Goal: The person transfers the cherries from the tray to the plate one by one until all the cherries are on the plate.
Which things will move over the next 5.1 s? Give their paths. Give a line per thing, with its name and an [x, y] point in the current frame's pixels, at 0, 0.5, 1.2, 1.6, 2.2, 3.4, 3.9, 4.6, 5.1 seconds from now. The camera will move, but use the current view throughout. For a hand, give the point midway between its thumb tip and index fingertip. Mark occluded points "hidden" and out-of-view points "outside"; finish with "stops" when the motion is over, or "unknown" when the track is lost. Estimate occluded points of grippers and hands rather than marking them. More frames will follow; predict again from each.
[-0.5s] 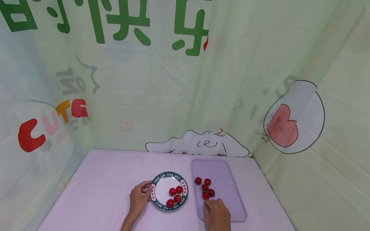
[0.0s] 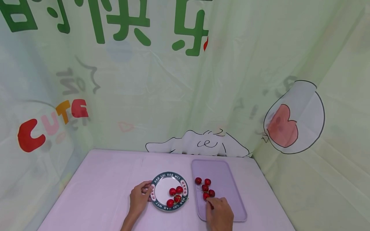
pair of red cherries: [207, 199] [206, 202] [204, 200] [203, 198] [202, 198] [193, 195] [190, 193] [186, 192] [183, 192]
right hand: [216, 200] [220, 198] [222, 197] [223, 198] [220, 197] [212, 195] [208, 192] [205, 191] [202, 191]

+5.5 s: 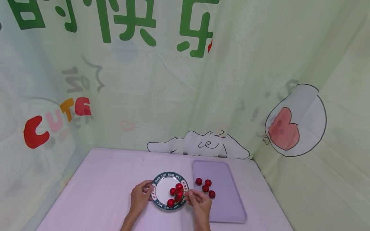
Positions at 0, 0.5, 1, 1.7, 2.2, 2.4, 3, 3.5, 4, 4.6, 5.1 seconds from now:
pair of red cherries: [179, 191] [176, 190] [173, 191] [169, 192] [167, 194] stops
right hand: [198, 190] [194, 189] [191, 188] [186, 189] [182, 190] [181, 191] [179, 193] [179, 195] [181, 196] [187, 193] [196, 190]

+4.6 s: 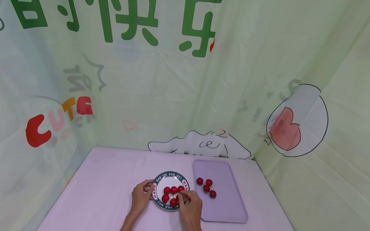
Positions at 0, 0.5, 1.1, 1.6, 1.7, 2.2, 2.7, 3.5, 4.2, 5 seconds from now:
dark red cherry: [206, 188] [206, 188] hidden hidden hidden hidden hidden [203, 191] [200, 189] [197, 186]
right hand: [188, 193] [197, 189] [203, 186] [205, 186] [206, 186] [206, 186] [207, 186] [218, 186] [218, 186] [215, 185]

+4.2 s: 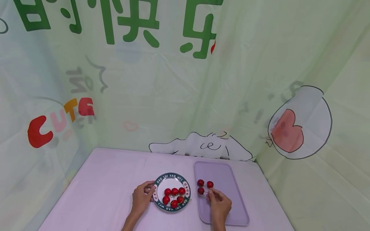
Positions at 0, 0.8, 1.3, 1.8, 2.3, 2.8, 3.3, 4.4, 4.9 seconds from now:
dark red cherry: [201, 191] [198, 188] [194, 185] [190, 184] [187, 185] [184, 184] [180, 185] stops
right hand: [219, 188] [216, 187] [211, 184] [207, 183] [204, 182] [199, 183] [197, 184] [207, 184] [213, 190]

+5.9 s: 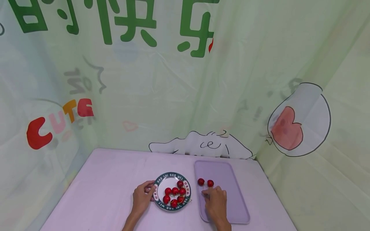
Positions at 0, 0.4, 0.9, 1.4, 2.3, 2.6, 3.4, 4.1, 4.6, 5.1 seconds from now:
dark red cherry: hidden hidden hidden [205, 197] [202, 194] [200, 193] [195, 192] [189, 190] [187, 189] [185, 187]
right hand: [212, 194] [212, 192] [215, 189] [218, 187] [219, 188] [218, 188] [213, 187] [207, 185] [205, 185] [204, 183]

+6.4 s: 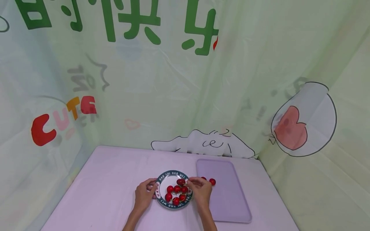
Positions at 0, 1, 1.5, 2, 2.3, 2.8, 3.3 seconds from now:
right hand: [197, 179] [189, 181] [188, 183] [192, 183] [196, 182] [205, 182] [214, 181]

